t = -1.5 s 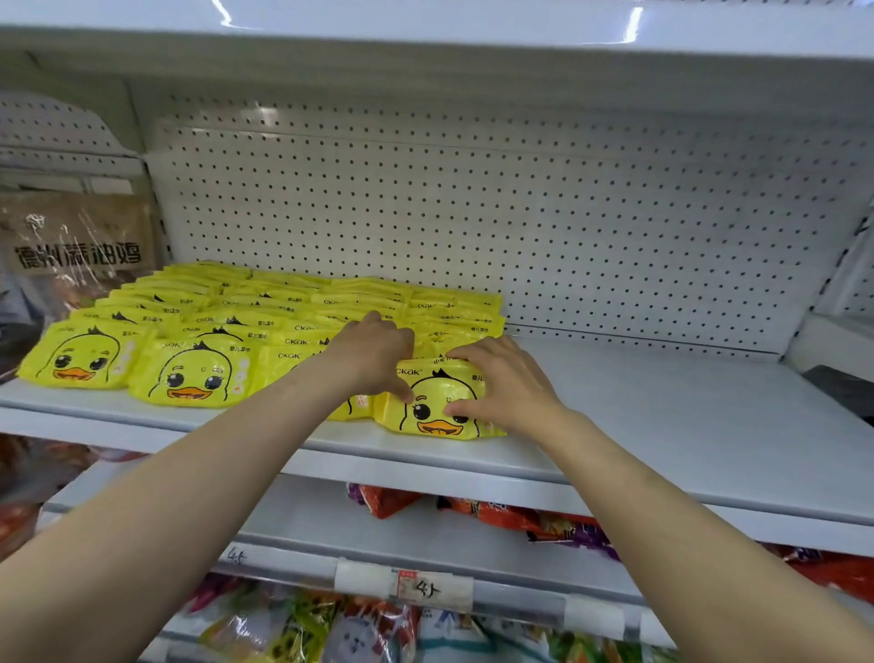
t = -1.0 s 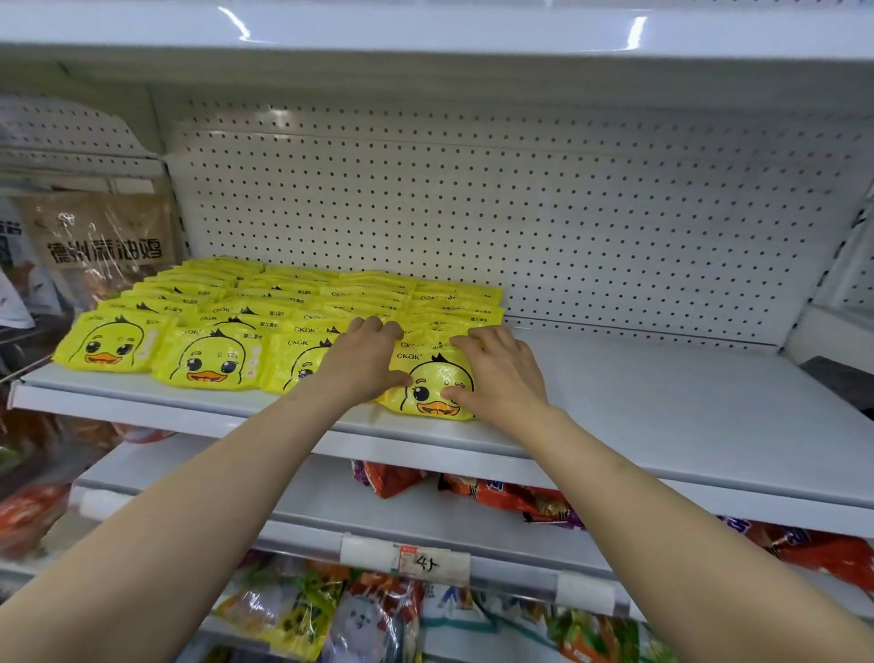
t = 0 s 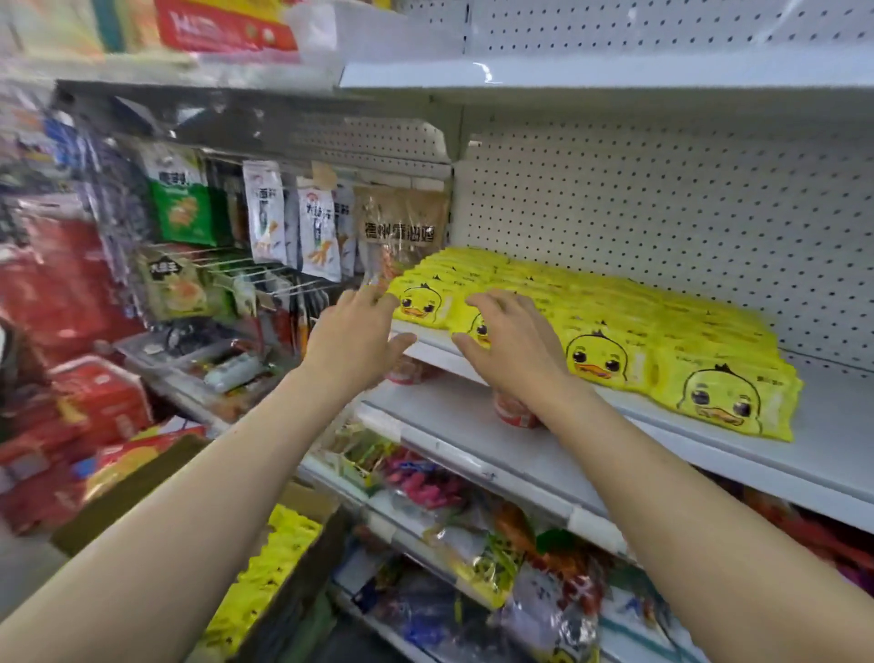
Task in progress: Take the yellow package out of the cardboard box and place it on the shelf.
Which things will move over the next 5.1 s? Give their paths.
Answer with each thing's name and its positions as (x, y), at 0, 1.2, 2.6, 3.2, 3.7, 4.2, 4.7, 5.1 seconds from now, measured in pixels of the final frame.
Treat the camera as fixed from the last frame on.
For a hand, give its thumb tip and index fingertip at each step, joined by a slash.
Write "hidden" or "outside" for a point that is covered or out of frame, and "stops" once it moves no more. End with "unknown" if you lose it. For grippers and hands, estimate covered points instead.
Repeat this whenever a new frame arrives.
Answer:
yellow duck wipes pack: hidden hidden (236, 607) (265, 530) (270, 538) (272, 538) (267, 505) (285, 457)
yellow duck wipes pack: hidden hidden (229, 632) (235, 622) (240, 634) (241, 608) (217, 571) (217, 522)
left hand: (413, 337)/(394, 304) (197, 405)/(186, 398) (206, 620)/(200, 616) (219, 620)/(215, 609) (217, 632)/(229, 618) (221, 623)/(203, 602) (212, 560)/(221, 561) (231, 493)/(235, 503)
right hand: (457, 336)/(471, 300) (226, 400)/(239, 384) (245, 597)/(251, 604) (262, 515)/(278, 527) (265, 526)/(283, 531) (267, 525)/(286, 531) (262, 493)/(283, 500) (279, 444)/(300, 451)

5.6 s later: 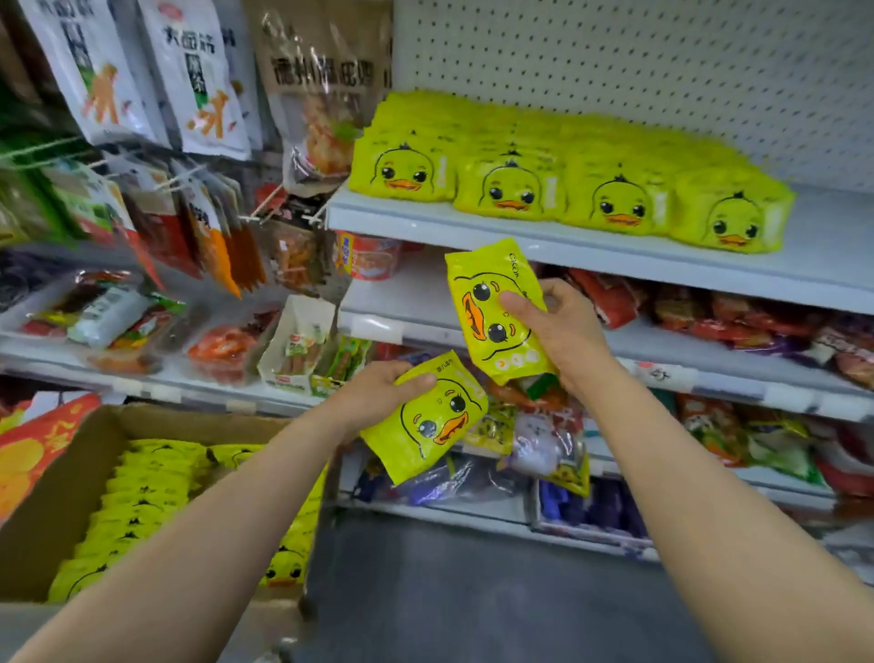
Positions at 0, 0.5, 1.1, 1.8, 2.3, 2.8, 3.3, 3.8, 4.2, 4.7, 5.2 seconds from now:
yellow duck wipes pack: (498, 312) outside outside outside outside outside outside (821, 173) (803, 171) (791, 176) (777, 172)
yellow duck wipes pack: (425, 417) (687, 323) (849, 196) (795, 168) (766, 172) (764, 170) (773, 145) stops
left hand: (436, 381)/(433, 390) (743, 330)/(682, 294) (863, 199)/(860, 189) (803, 171)/(795, 156) (769, 176)/(768, 152) (766, 170)/(766, 139) (842, 109)/(822, 96) (798, 155)/(804, 142) (783, 150)/(779, 143) (769, 150)/(758, 149) (752, 156)/(748, 147)
right hand: (498, 297)/(516, 294) (864, 210)/outside outside outside outside outside outside (809, 173)/(822, 148) (804, 167)/(811, 152) (798, 160)/(799, 164) (774, 181)/(779, 148)

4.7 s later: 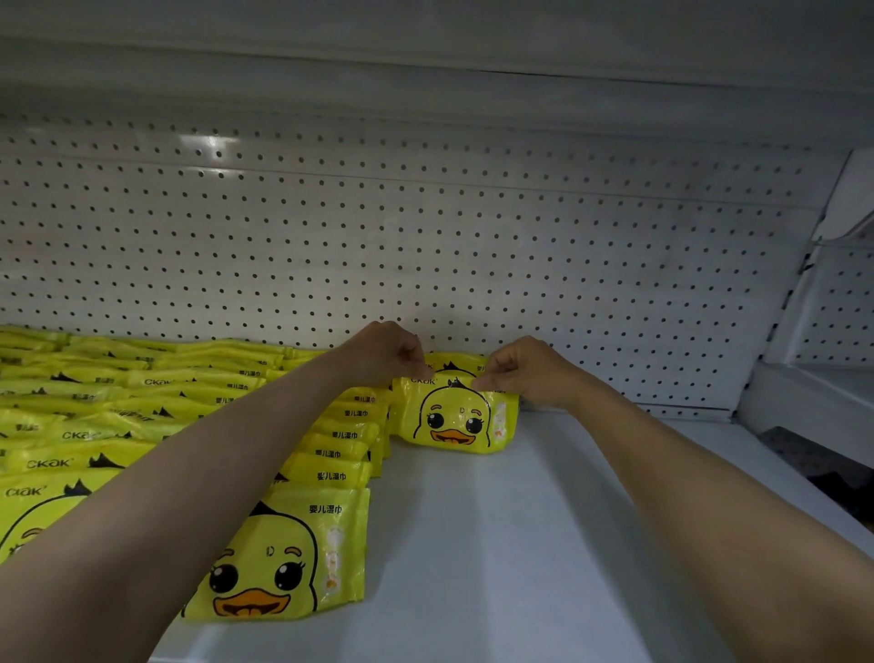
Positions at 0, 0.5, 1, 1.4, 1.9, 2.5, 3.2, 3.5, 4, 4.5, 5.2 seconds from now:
yellow duck wipes pack: (456, 413) (452, 401) (447, 399) (471, 379) stops
left hand: (432, 375)/(419, 374) (429, 376)/(419, 367) (425, 378)/(415, 361) (401, 356)/(400, 313) (187, 550)/(164, 466) unknown
right hand: (472, 385)/(481, 387) (462, 409)/(466, 362) (453, 411)/(472, 362) (444, 365)/(469, 324) (315, 525)/(353, 436) unknown

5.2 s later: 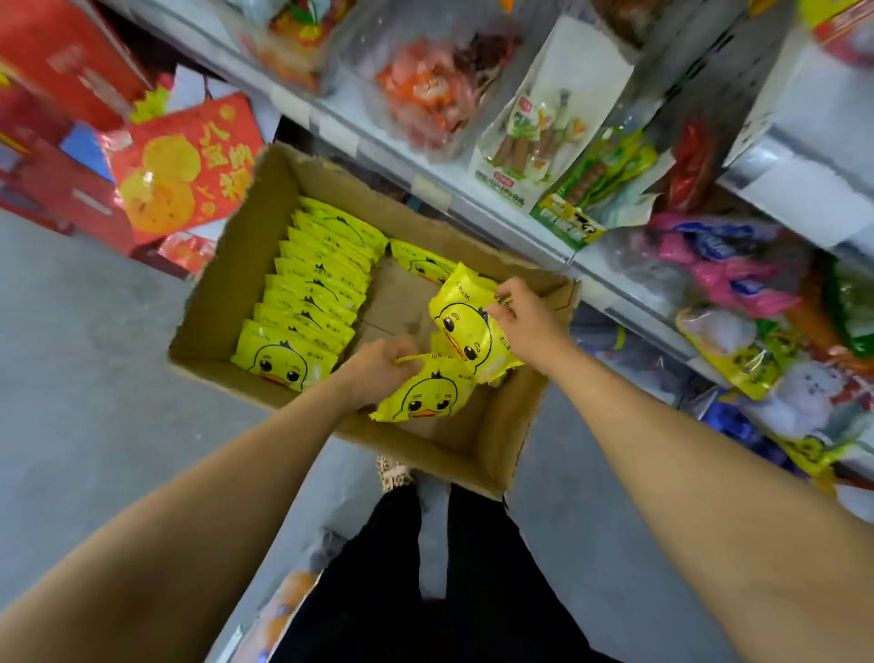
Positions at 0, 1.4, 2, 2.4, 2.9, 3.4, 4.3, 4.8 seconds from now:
yellow duck wipes pack: (426, 391) outside hidden outside outside outside outside hidden
yellow duck wipes pack: (474, 324) hidden hidden hidden hidden hidden outside outside
left hand: (420, 363)/(413, 369) outside unknown

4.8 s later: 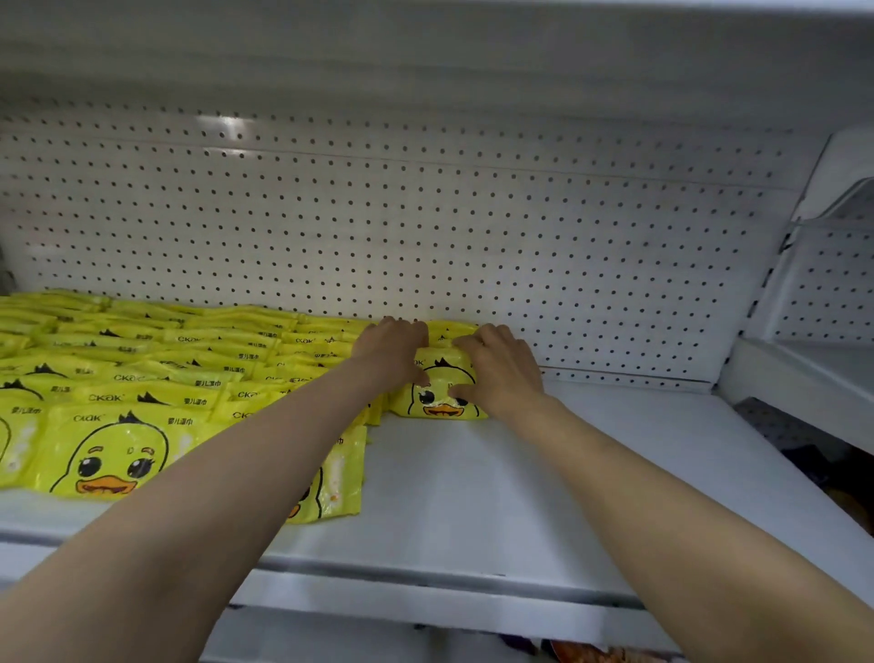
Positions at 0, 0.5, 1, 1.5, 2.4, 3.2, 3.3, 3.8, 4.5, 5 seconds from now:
left hand: (432, 381)/(422, 340) (349, 389)/(321, 338) outside unknown
right hand: (449, 389)/(457, 338) (407, 370)/(414, 324) outside outside outside outside outside outside outside outside

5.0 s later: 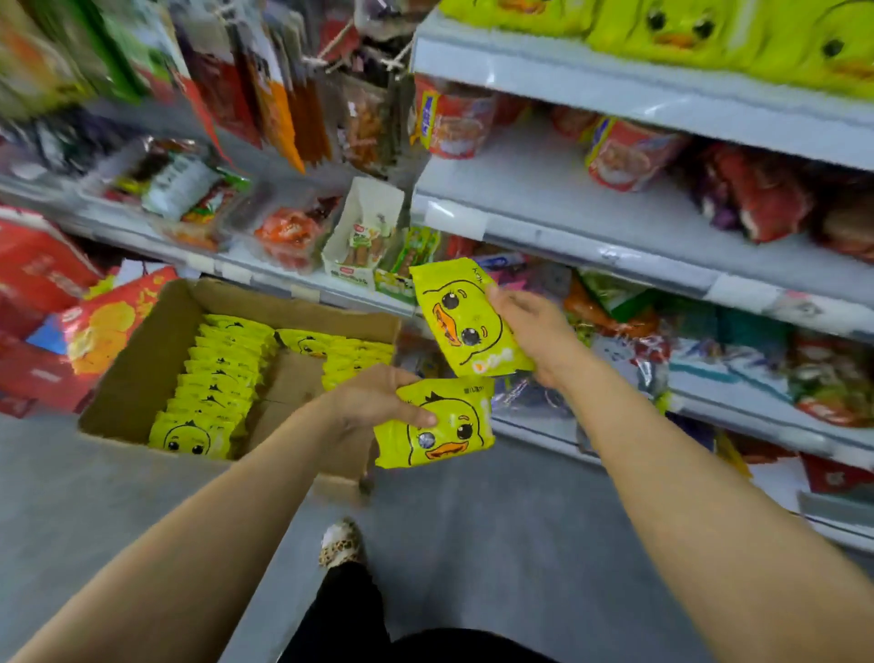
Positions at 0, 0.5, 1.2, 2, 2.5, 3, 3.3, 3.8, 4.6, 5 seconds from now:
yellow duck wipes pack: (434, 422) (805, 363) outside outside outside outside hidden hidden hidden hidden
yellow duck wipes pack: (468, 319) outside outside outside outside outside outside outside outside outside
left hand: (434, 424)/(437, 405) (833, 372)/(808, 334) outside outside outside outside outside outside outside outside/(799, 38)
right hand: (484, 289)/(478, 306) outside outside outside outside outside outside outside outside outside

